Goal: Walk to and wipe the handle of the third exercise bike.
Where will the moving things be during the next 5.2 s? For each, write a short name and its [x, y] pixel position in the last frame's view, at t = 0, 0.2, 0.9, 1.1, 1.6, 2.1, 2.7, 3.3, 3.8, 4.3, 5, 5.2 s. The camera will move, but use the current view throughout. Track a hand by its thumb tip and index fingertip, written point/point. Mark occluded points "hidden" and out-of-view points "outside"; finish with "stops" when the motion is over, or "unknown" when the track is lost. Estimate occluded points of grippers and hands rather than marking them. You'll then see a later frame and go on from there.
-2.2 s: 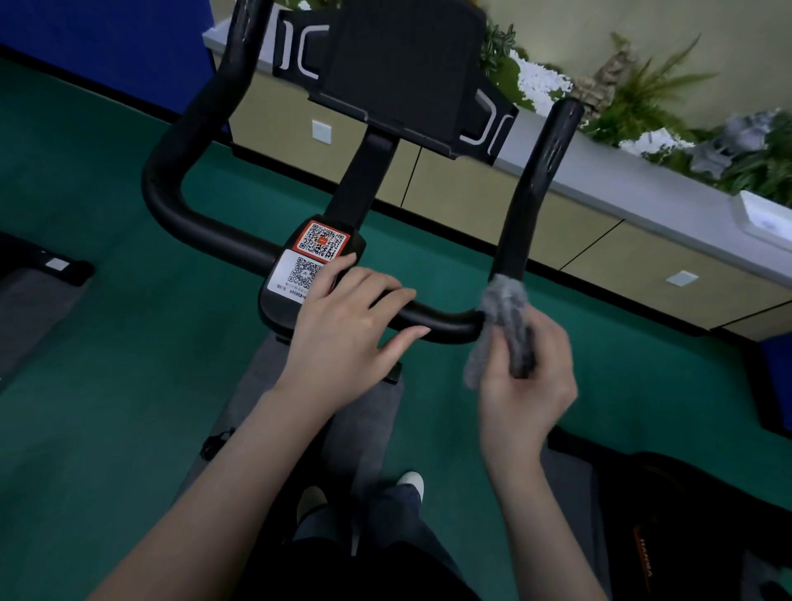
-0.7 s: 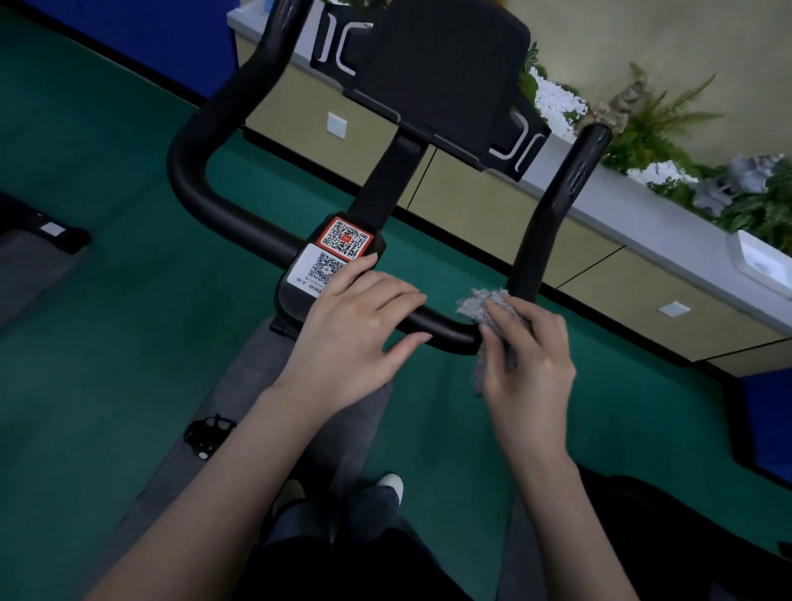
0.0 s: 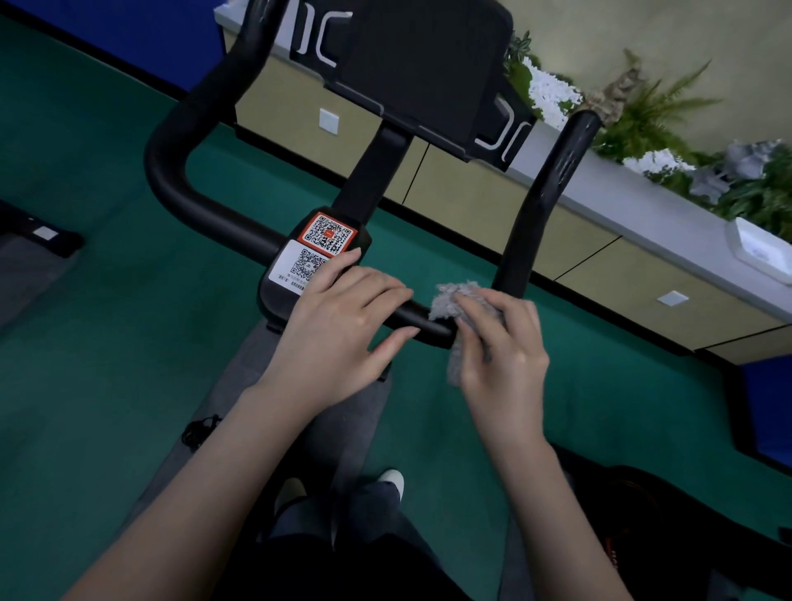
gray cleaning cloth: [457, 310] [457, 313] [521, 320] [516, 327] [475, 348] [469, 351] [499, 287] [464, 320] [491, 264] [514, 275] [541, 282] [538, 278]
left hand: [413, 322]/[403, 291] [428, 319]/[413, 289] [437, 324]/[427, 305] [437, 323]/[428, 305] [436, 326]/[429, 305] [437, 325]/[428, 305] [452, 326]/[430, 307] [447, 318]/[418, 291] [479, 319]/[445, 304] [490, 319]/[462, 310] [504, 319]/[473, 300] [502, 318]/[474, 299]
right hand: [473, 315]/[465, 294] [476, 319]/[468, 297] [527, 329]/[541, 318] [524, 334]/[532, 325] [495, 345]/[493, 329] [493, 342]/[490, 321] [515, 288]/[501, 270] [445, 294]/[429, 300] [491, 251]/[473, 249] [532, 271]/[520, 255] [549, 289]/[561, 275] [545, 286]/[553, 273]

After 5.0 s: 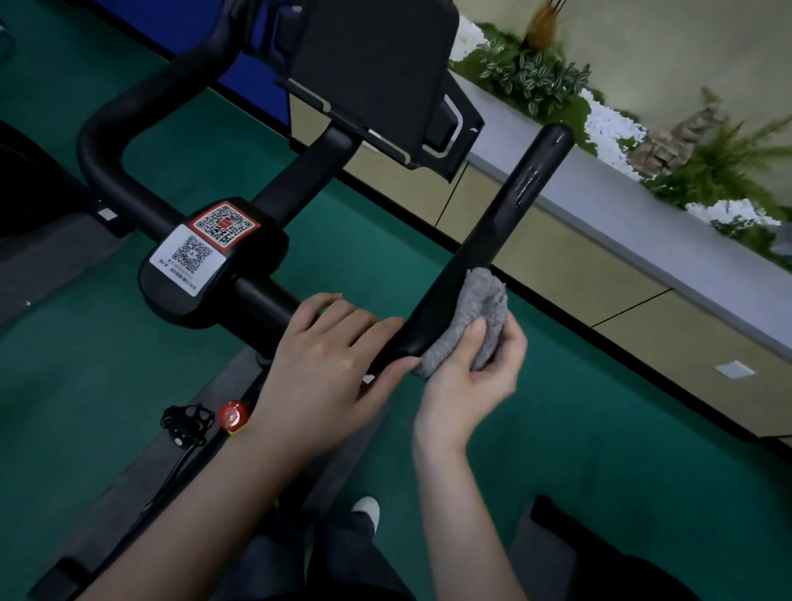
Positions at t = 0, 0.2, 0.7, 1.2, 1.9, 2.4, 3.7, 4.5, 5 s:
gray cleaning cloth: [474, 312] [478, 308] [433, 355] [424, 380] [457, 335] [458, 349] [435, 312] [457, 262] [454, 268]
left hand: [407, 347]/[388, 321] [407, 345]/[389, 320] [406, 346]/[390, 320] [406, 345]/[390, 319] [427, 336]/[403, 315] [426, 333]/[403, 313] [426, 336]/[397, 318] [434, 334]/[396, 326] [460, 310]/[429, 275]
right hand: [483, 322]/[497, 308] [486, 319]/[496, 305] [436, 342]/[432, 322] [421, 343]/[416, 324] [460, 303]/[455, 284] [458, 318]/[454, 300] [386, 292]/[380, 292] [419, 253]/[410, 254] [413, 266]/[405, 268]

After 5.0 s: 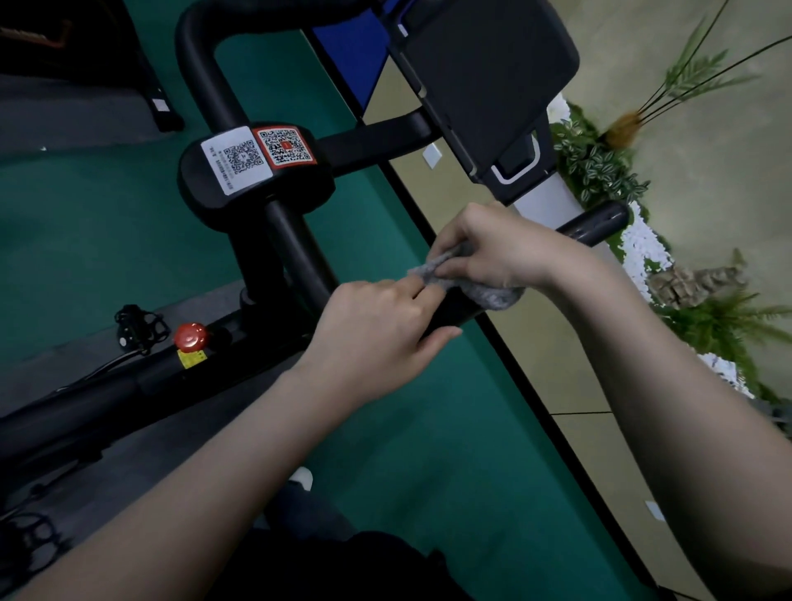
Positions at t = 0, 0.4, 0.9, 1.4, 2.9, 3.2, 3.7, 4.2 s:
gray cleaning cloth: [470, 286] [476, 279] [499, 262] [501, 302] [443, 353] [454, 345] [511, 313] [555, 279]
left hand: [464, 323]/[446, 281] [463, 323]/[434, 297] [478, 310]/[458, 284] [472, 310]/[461, 284] [462, 311]/[464, 285] [482, 301]/[469, 266] [494, 299]/[488, 274] [495, 293]/[487, 274]
right hand: [435, 268]/[425, 266] [460, 254]/[446, 253] [514, 249]/[504, 231] [509, 311]/[523, 300] [450, 327]/[456, 305] [462, 316]/[466, 298] [517, 313]/[539, 303] [557, 280]/[572, 266]

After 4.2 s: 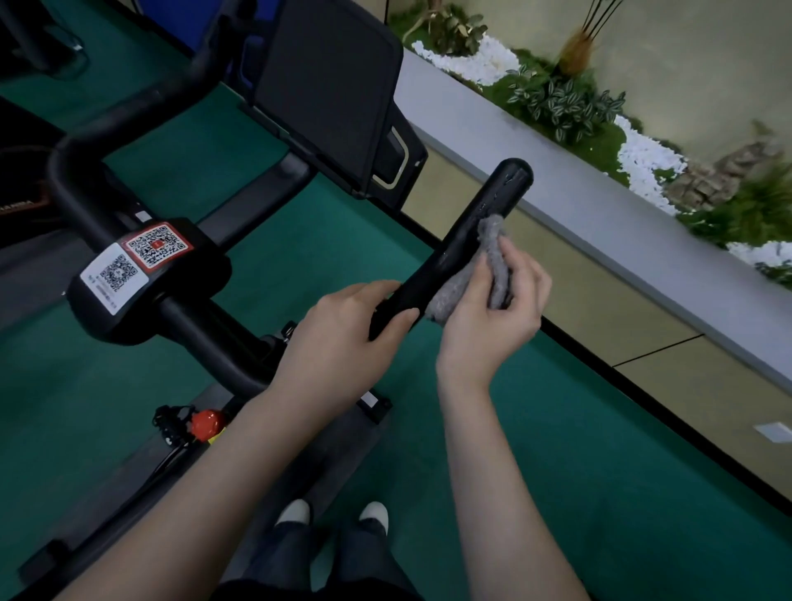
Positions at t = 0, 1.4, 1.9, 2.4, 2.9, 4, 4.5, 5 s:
gray cleaning cloth: [480, 264] [439, 235] [460, 220] [431, 237] [447, 226] [507, 224] [485, 258] [472, 265]
left hand: [414, 305]/[408, 285] [408, 304]/[403, 284] [406, 303]/[404, 286] [408, 305]/[405, 284] [417, 293]/[408, 264] [430, 285]/[425, 263] stops
right hand: [482, 265]/[492, 244] [459, 229]/[446, 209] [461, 218]/[476, 200] [442, 235]/[441, 218] [465, 224]/[466, 207] [525, 229]/[528, 221] [509, 247]/[504, 239] [482, 224]/[481, 220]

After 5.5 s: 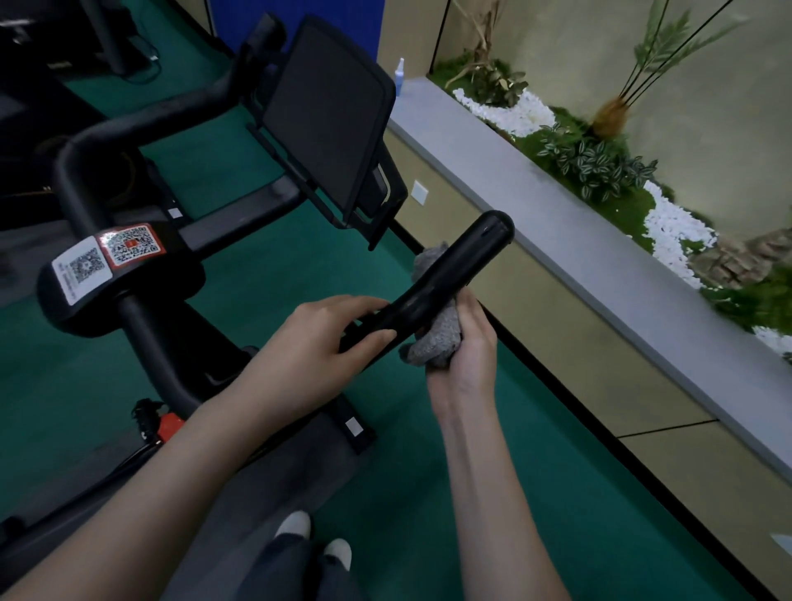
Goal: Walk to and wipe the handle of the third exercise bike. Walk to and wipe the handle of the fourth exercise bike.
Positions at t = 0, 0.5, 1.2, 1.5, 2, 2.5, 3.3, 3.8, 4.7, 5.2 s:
gray cleaning cloth: [437, 328] [463, 314] [508, 214] [452, 233] [450, 216] [406, 286] [416, 251] [515, 210] [522, 369] [693, 526]
left hand: [393, 329]/[395, 302] [394, 326]/[398, 296] [398, 329]/[398, 300] [393, 331]/[395, 305] [393, 330]/[394, 308] [393, 331]/[386, 305] [393, 328]/[388, 310] [393, 329]/[389, 311] [396, 336]/[385, 294] [572, 469]/[559, 434]
right hand: [450, 291]/[438, 277] [463, 288]/[471, 269] [521, 220]/[516, 186] [476, 227]/[459, 212] [468, 204]/[447, 194] [389, 262]/[374, 267] [440, 239]/[405, 239] [528, 194]/[523, 174] [528, 354]/[535, 339] [696, 509]/[710, 497]

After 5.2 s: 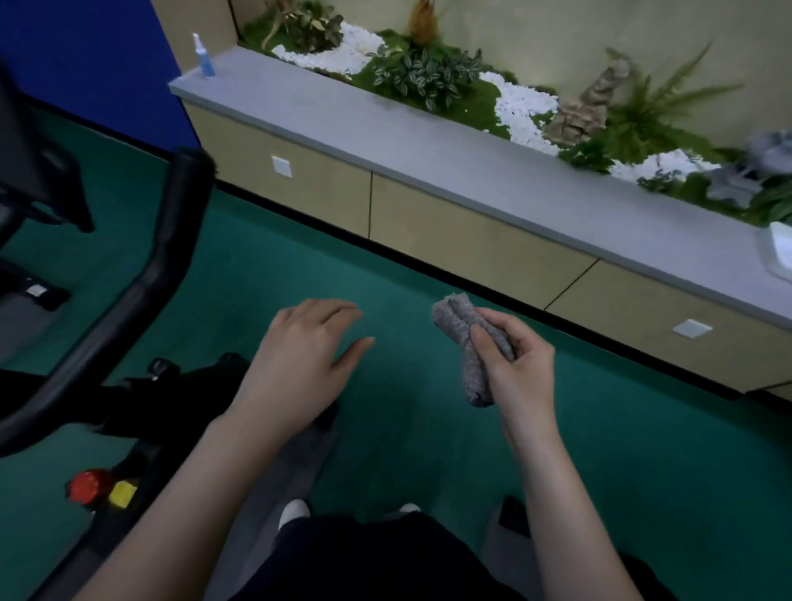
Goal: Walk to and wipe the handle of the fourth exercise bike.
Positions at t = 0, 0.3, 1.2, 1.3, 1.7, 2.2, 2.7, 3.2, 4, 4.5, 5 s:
gray cleaning cloth: [469, 341] [586, 394] [538, 227] [524, 209] [503, 156] [483, 113] [378, 82] [287, 67] [175, 26] [64, 31] outside
left hand: [364, 343]/[353, 320] [455, 375]/[438, 348] [457, 263]/[441, 240] [451, 247]/[434, 227] [437, 203]/[415, 195] [423, 156]/[399, 155] [334, 122]/[313, 124] [252, 114]/[230, 122] [166, 80]/[147, 95] [71, 102]/[50, 121] outside
right hand: [472, 328]/[469, 313] [590, 382]/[594, 370] [540, 223]/[541, 206] [525, 205]/[525, 188] [499, 151]/[500, 137] [478, 109]/[478, 96] [372, 74]/[367, 63] [280, 61]/[272, 55] [164, 19]/[159, 17] [50, 25]/[43, 22] outside

